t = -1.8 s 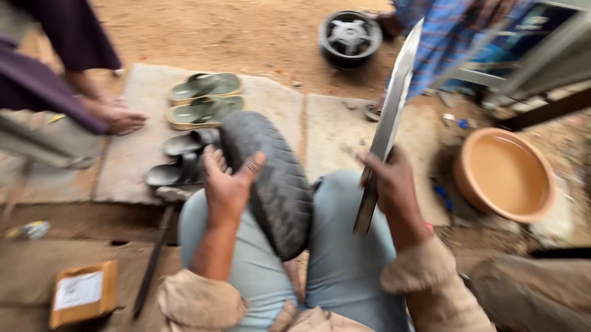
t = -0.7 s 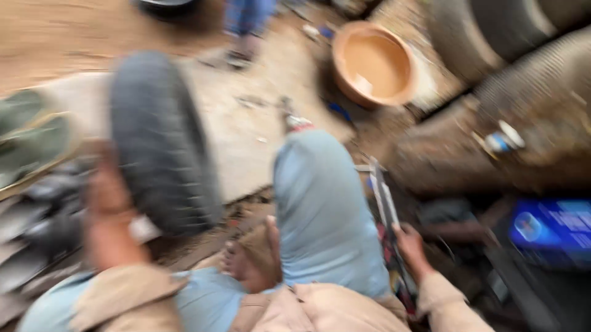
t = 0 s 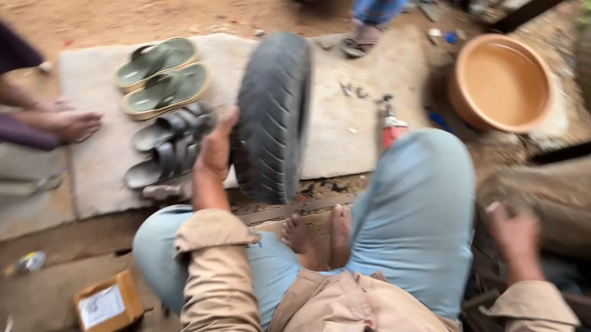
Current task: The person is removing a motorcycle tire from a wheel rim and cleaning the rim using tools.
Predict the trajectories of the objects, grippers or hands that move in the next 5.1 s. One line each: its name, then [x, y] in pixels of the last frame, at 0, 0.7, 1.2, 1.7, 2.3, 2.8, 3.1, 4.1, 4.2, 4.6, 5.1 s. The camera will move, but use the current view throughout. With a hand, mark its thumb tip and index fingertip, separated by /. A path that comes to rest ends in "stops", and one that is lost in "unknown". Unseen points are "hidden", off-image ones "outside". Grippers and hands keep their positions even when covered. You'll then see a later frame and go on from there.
black motorcycle tire: [274, 118] [261, 119] [293, 90] [293, 90] [294, 91] [305, 87] [298, 80] [298, 80] [300, 82] [301, 87] [286, 88]
dark metal rod with flattened end: [441, 190] [441, 190] [441, 190] [441, 190] [441, 190] [441, 190] [441, 190] [414, 191] [412, 187] [378, 146] [328, 129]
left hand: [227, 111]/[239, 108] [246, 148]/[189, 103] [256, 160]/[211, 117] [269, 153]/[225, 106] [279, 129]/[233, 83] [294, 106]/[261, 58] [281, 115]/[249, 81] [282, 109]/[244, 71] [289, 105]/[245, 70] [290, 114]/[244, 75] [278, 123]/[224, 95]
right hand: [493, 205]/[504, 207] [302, 132]/[330, 116] [335, 81]/[366, 54] [300, 74]/[315, 42] [438, 64]/[439, 50] [430, 146]/[432, 140] [408, 172]/[409, 168] [418, 195]/[420, 196] [405, 182]/[411, 183] [378, 106]/[375, 124] [318, 92]/[322, 111]

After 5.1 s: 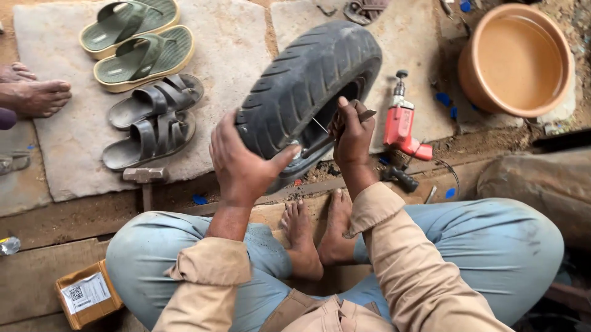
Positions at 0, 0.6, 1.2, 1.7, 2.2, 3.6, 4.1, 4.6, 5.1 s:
black motorcycle tire: [309, 100] [282, 96] [281, 95] [281, 90] [297, 90] [294, 96] [296, 93] [286, 96] [284, 96]
dark metal rod with flattened end: [342, 127] [310, 119] [304, 128] [301, 120] [305, 131] [297, 138] [300, 133] [294, 134] [288, 145]
left hand: [297, 144]/[230, 104] [281, 137]/[208, 108] [281, 139]/[209, 111] [283, 139]/[209, 109] [286, 135]/[222, 86] [284, 128]/[220, 84] [290, 125]/[224, 79] [271, 124]/[209, 82] [262, 122]/[204, 81]
right hand: [344, 99]/[346, 121] [317, 92]/[321, 111] [304, 112]/[313, 128] [303, 106]/[306, 119] [312, 113]/[318, 129] [307, 113]/[313, 131] [310, 105]/[317, 123] [298, 114]/[303, 130] [290, 127]/[289, 136]

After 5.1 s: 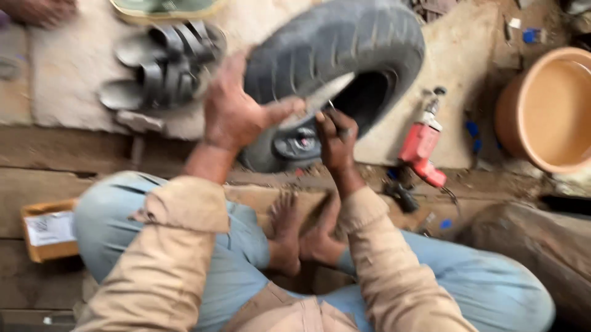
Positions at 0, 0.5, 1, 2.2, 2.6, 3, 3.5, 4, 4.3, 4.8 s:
black motorcycle tire: [332, 81] [327, 83] [327, 79] [321, 88] [331, 91] [328, 71] [340, 87] [336, 86] stops
dark metal rod with flattened end: [328, 135] [333, 126] [333, 127] [325, 135] [330, 134] [322, 127] [341, 143] [337, 138] [353, 137] [351, 139]
left hand: [302, 102]/[251, 41] [301, 101]/[244, 40] [303, 100]/[247, 40] [292, 126]/[242, 66] [300, 123]/[247, 63] [306, 111]/[250, 55] [322, 137]/[265, 79] [317, 137]/[259, 79] [317, 129]/[258, 71] [318, 130]/[259, 71]
right hand: [323, 116]/[318, 125] [335, 104]/[336, 121] [334, 102]/[338, 121] [325, 105]/[326, 129] [328, 109]/[328, 130] [330, 107]/[327, 129] [338, 120]/[337, 139] [334, 119]/[334, 138] [353, 117]/[349, 136] [345, 119]/[338, 136]

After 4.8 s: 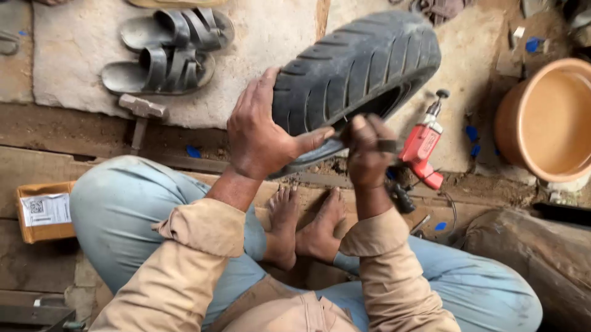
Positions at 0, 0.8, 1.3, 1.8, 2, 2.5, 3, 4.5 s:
black motorcycle tire: [354, 85] [356, 85] [351, 85] [356, 78] [352, 83] [353, 87] [347, 91] [387, 94]
dark metal rod with flattened end: [360, 141] [353, 135] [351, 133] [354, 122] [375, 132] [345, 133] [348, 141] [381, 148]
left hand: [331, 132]/[273, 66] [332, 133]/[273, 65] [332, 124]/[270, 57] [335, 123]/[275, 55] [336, 125]/[275, 58] [335, 117]/[276, 54] [321, 105]/[263, 43] [364, 126]/[316, 54]
right hand: [356, 120]/[347, 136] [348, 119]/[342, 130] [353, 114]/[353, 131] [351, 108]/[349, 125] [380, 106]/[373, 123] [332, 120]/[329, 134] [353, 107]/[347, 128] [388, 130]/[380, 148]

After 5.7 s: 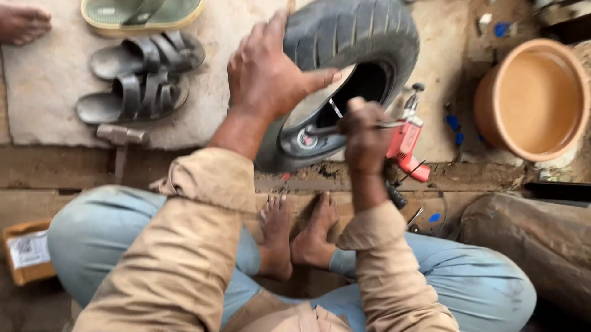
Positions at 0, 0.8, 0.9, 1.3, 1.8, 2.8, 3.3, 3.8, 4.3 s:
black motorcycle tire: [337, 81] [343, 85] [337, 83] [343, 82] [340, 79] [329, 78] [329, 75] [326, 66] [337, 95]
dark metal rod with flattened end: [356, 127] [328, 134] [328, 131] [333, 130] [335, 130] [330, 128] [334, 120] [337, 113] [361, 133]
left hand: [334, 75]/[280, 6] [329, 92]/[275, 26] [333, 92]/[278, 25] [350, 95]/[301, 26] [350, 101]/[301, 32] [323, 67]/[271, 8] [326, 68]/[275, 8] [332, 69]/[277, 4] [339, 103]/[284, 38]
right hand: [360, 104]/[350, 124] [324, 110]/[322, 126] [321, 109]/[321, 125] [324, 113]/[319, 123] [325, 113]/[321, 125] [322, 107]/[325, 126] [331, 96]/[333, 115] [335, 89]/[340, 107] [379, 105]/[369, 107]

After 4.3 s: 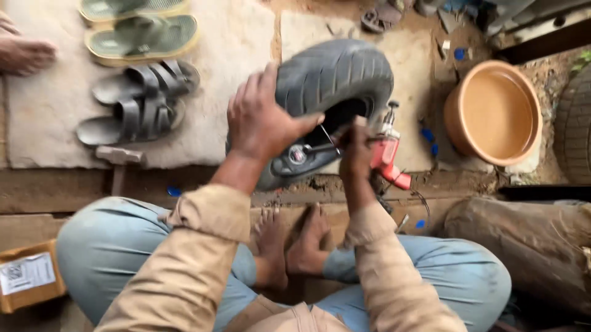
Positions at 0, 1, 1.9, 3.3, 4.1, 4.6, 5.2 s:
black motorcycle tire: [321, 109] [333, 128] [323, 117] [316, 106] [316, 99] stops
dark metal rod with flattened end: [345, 144] [292, 183] [359, 163] [351, 154] [340, 158] [336, 152] [342, 146]
left hand: [323, 116]/[272, 60] [340, 138]/[287, 77] [344, 140]/[283, 84] [343, 113]/[284, 66] [345, 102]/[285, 53] [341, 98]/[279, 51] [344, 95]/[282, 50]
right hand: [360, 118]/[352, 120] [275, 183]/[279, 163] [352, 149]/[352, 160] [346, 140]/[344, 155] [332, 145]/[327, 152] [344, 136]/[338, 151] [336, 131]/[328, 141]

